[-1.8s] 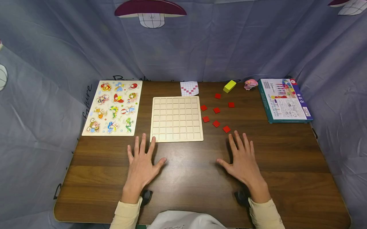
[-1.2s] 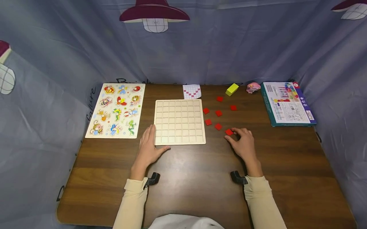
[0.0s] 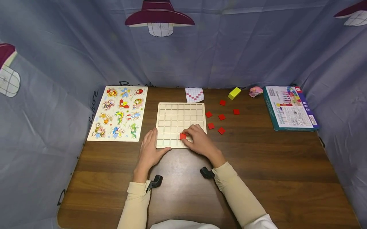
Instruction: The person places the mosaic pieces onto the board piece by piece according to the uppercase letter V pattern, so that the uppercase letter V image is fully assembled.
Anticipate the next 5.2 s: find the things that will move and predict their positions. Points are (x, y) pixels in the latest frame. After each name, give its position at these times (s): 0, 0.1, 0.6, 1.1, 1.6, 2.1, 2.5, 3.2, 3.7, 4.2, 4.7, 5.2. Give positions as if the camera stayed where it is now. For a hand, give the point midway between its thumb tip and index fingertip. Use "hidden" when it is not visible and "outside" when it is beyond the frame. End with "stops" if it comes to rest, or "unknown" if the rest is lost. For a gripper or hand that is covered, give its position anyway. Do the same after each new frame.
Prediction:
red square mosaic tile: (221, 130) (221, 130) (221, 130) (221, 130) (221, 130) (222, 131) (222, 131) (204, 130) (182, 130) (175, 129) stops
right hand: (186, 138) (185, 137) (183, 136) (199, 132) (228, 131) (227, 131) (227, 132) (208, 132) (187, 132) (179, 129) (177, 131) (199, 126)

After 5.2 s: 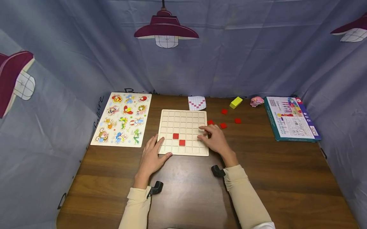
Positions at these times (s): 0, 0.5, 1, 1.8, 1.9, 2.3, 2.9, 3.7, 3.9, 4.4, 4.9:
red square mosaic tile: (213, 133) (213, 133) (213, 136) (193, 130) (186, 129) (173, 130) (169, 130) stops
right hand: (201, 133) (215, 135) (218, 137) (199, 132) (191, 131) (178, 130) (174, 130) (208, 125) (225, 126) (228, 129) (229, 132)

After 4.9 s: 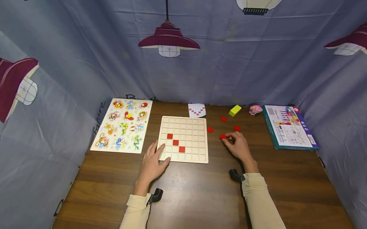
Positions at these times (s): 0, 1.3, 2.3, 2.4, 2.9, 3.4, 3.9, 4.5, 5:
red square mosaic tile: (223, 137) (177, 129) (165, 130) stops
right hand: (228, 139) (181, 130) (168, 130) (168, 130) (167, 131) (167, 130) (208, 127) (242, 128) (242, 131)

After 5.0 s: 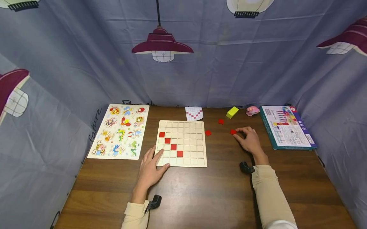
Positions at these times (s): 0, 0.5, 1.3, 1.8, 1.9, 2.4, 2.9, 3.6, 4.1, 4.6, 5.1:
red square mosaic tile: (233, 132) (233, 132) (207, 139) (191, 146) (189, 146) stops
right hand: (240, 133) (239, 135) (213, 141) (196, 146) (195, 147) (192, 147) (192, 148) (200, 140) (212, 135) stops

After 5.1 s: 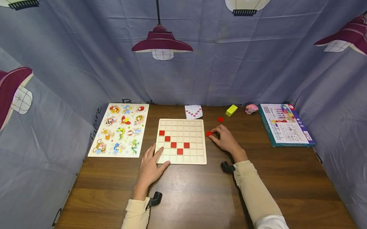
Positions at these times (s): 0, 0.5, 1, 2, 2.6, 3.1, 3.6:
red square mosaic tile: (209, 134) (203, 136) (194, 139) stops
right hand: (214, 135) (207, 138) (199, 140) (197, 140) (218, 128) (226, 121) (225, 121)

